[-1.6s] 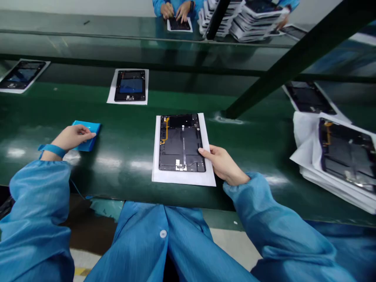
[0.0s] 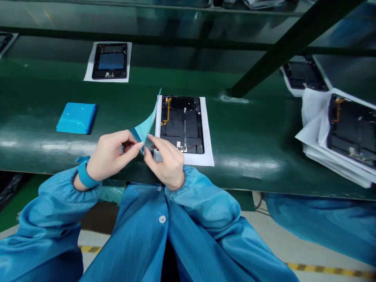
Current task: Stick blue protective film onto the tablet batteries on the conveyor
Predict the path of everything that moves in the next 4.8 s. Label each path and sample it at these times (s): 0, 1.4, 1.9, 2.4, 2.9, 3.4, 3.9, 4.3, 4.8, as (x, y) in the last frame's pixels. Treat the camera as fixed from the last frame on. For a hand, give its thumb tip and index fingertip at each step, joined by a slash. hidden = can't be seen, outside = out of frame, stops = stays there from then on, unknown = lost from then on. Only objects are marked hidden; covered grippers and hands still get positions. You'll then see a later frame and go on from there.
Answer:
blue protective film: (145, 128) (134, 126) (126, 140) (118, 155) (137, 161) (172, 142) (181, 127) (181, 128) (182, 130)
pale blue backing sheet: hidden (159, 127) (93, 218) hidden hidden hidden hidden hidden hidden
left hand: (142, 144)/(136, 150) (120, 124)/(117, 131) unknown
right hand: (147, 148)/(142, 138) (172, 134)/(169, 133) (109, 209)/(108, 217) (125, 190)/(121, 175) (153, 171)/(140, 161) (182, 143)/(185, 143) (190, 126)/(194, 126) stops

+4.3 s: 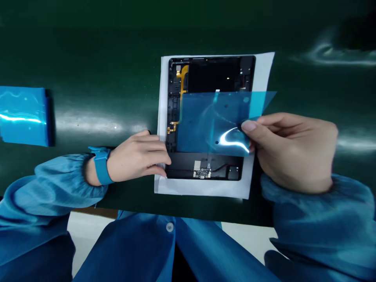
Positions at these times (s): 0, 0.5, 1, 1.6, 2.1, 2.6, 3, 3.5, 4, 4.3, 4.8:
open black tablet on white sheet: (209, 118) (210, 115) (210, 115) (209, 116) (208, 118) (208, 119) (213, 118) (245, 131) (306, 160) (289, 157) (292, 168)
blue protective film: (216, 122) (216, 125) (215, 125) (215, 126) (213, 126) (211, 125) (209, 124) (210, 122) (216, 119) (206, 116) (204, 118)
left hand: (170, 176)/(167, 164) (172, 174)/(168, 163) (171, 174)/(167, 163) (171, 174)/(168, 163) (171, 174)/(168, 163) (171, 174)/(167, 163) (174, 168)/(174, 148) (196, 128)/(209, 122) (196, 123)/(209, 78) (183, 145)/(186, 79) (181, 143)/(183, 78)
right hand: (237, 126)/(243, 124) (237, 126)/(242, 124) (237, 125)/(242, 123) (235, 125)/(241, 124) (234, 127)/(239, 123) (234, 127)/(239, 122) (237, 124)/(245, 114) (268, 107)/(267, 110) (234, 135)/(226, 119) (197, 134)/(197, 93) (198, 141)/(205, 101)

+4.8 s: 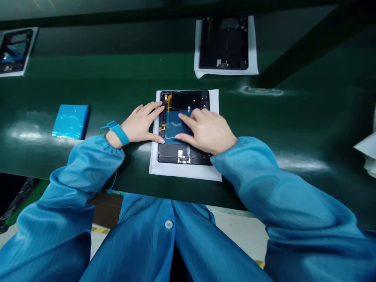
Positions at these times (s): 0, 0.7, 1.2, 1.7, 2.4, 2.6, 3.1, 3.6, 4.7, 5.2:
open black tablet on white sheet: (184, 127) (195, 127) (198, 134) (167, 132) (104, 29) (95, 44) stops
open black tablet on white sheet: (224, 43) (224, 43) (224, 43) (224, 43) (224, 43) (158, 33) (171, 46) (159, 35) (172, 142) (174, 137)
blue protective film: (180, 128) (186, 125) (184, 128) (173, 132) (109, 31) (95, 44) stops
left hand: (165, 143)/(165, 106) (163, 138)/(166, 104) (174, 92)/(173, 88) (157, 88)/(157, 90) (133, 110)/(133, 104) (136, 108)/(135, 104) (136, 109)/(135, 104) (132, 105)/(131, 101) (144, 132)/(143, 135) (87, 120)/(76, 119)
right hand: (174, 139)/(179, 118) (205, 159)/(199, 134) (212, 140)/(216, 128) (199, 140)/(195, 138) (150, 52)/(155, 53) (186, 53)/(192, 48) (193, 54)/(202, 51) (181, 46)/(186, 48) (202, 153)/(201, 139) unknown

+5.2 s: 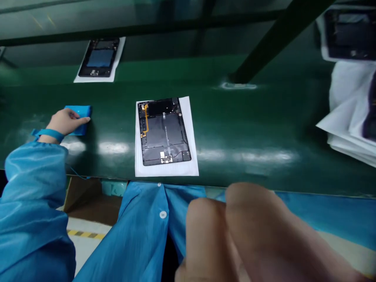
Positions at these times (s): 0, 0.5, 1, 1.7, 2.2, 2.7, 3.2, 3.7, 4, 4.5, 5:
blue protective film: (78, 118) (80, 117) (126, 133) (123, 128) (128, 133) (133, 138) (139, 144) (141, 155) (145, 150) (161, 123) (178, 122)
pale blue backing sheet: hidden hidden hidden (142, 124) (99, 211) hidden hidden hidden hidden hidden hidden
left hand: (88, 120)/(77, 119) (85, 111)/(79, 120) (122, 138)/(116, 143) (120, 132)/(112, 137) unknown

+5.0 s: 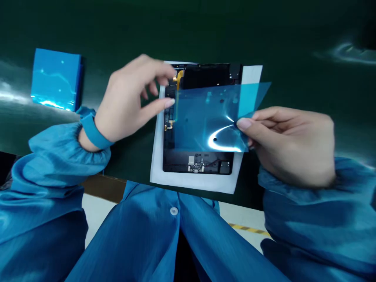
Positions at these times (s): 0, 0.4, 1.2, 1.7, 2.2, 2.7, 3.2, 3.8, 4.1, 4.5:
open black tablet on white sheet: (202, 118) (204, 117) (205, 115) (204, 115) (202, 117) (201, 119) (201, 119) (202, 118) (203, 120) (191, 133)
blue protective film: (214, 118) (208, 122) (208, 122) (207, 121) (207, 120) (205, 120) (205, 119) (213, 121) (224, 121) (189, 138)
left hand: (174, 107)/(175, 84) (166, 155)/(165, 148) (168, 155)/(165, 148) (169, 155)/(165, 147) (168, 155)/(166, 147) (167, 155)/(165, 147) (167, 156)/(165, 147) (186, 127)/(195, 122) (200, 126)/(224, 123) (169, 129)/(177, 96)
right hand: (230, 123)/(238, 122) (225, 130)/(231, 128) (222, 128)/(231, 128) (224, 128)/(231, 128) (225, 127)/(229, 126) (224, 127)/(228, 126) (223, 128)/(228, 125) (236, 117)/(231, 120) (248, 109)/(240, 113) (183, 156)/(180, 134)

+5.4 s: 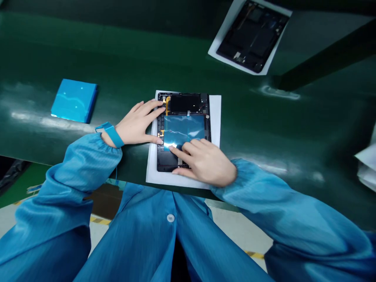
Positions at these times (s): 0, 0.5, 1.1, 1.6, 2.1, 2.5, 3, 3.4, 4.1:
open black tablet on white sheet: (184, 132) (188, 132) (190, 137) (179, 128) (141, 56) (112, 0) stops
open black tablet on white sheet: (252, 36) (252, 36) (252, 36) (252, 36) (252, 36) (200, 26) (197, 27) (190, 42) (188, 124)
blue protective film: (184, 131) (189, 132) (190, 135) (179, 125) (141, 55) outside stops
left hand: (164, 145)/(166, 109) (161, 141)/(164, 109) (172, 96)/(168, 97) (165, 88)/(162, 91) (128, 83)/(124, 73) (143, 98)/(141, 90) (143, 98)/(142, 91) (127, 93)/(123, 86) (76, 96)/(70, 102)
right hand: (174, 169)/(173, 145) (197, 153)/(195, 132) (208, 144)/(207, 134) (208, 141)/(210, 132) unknown

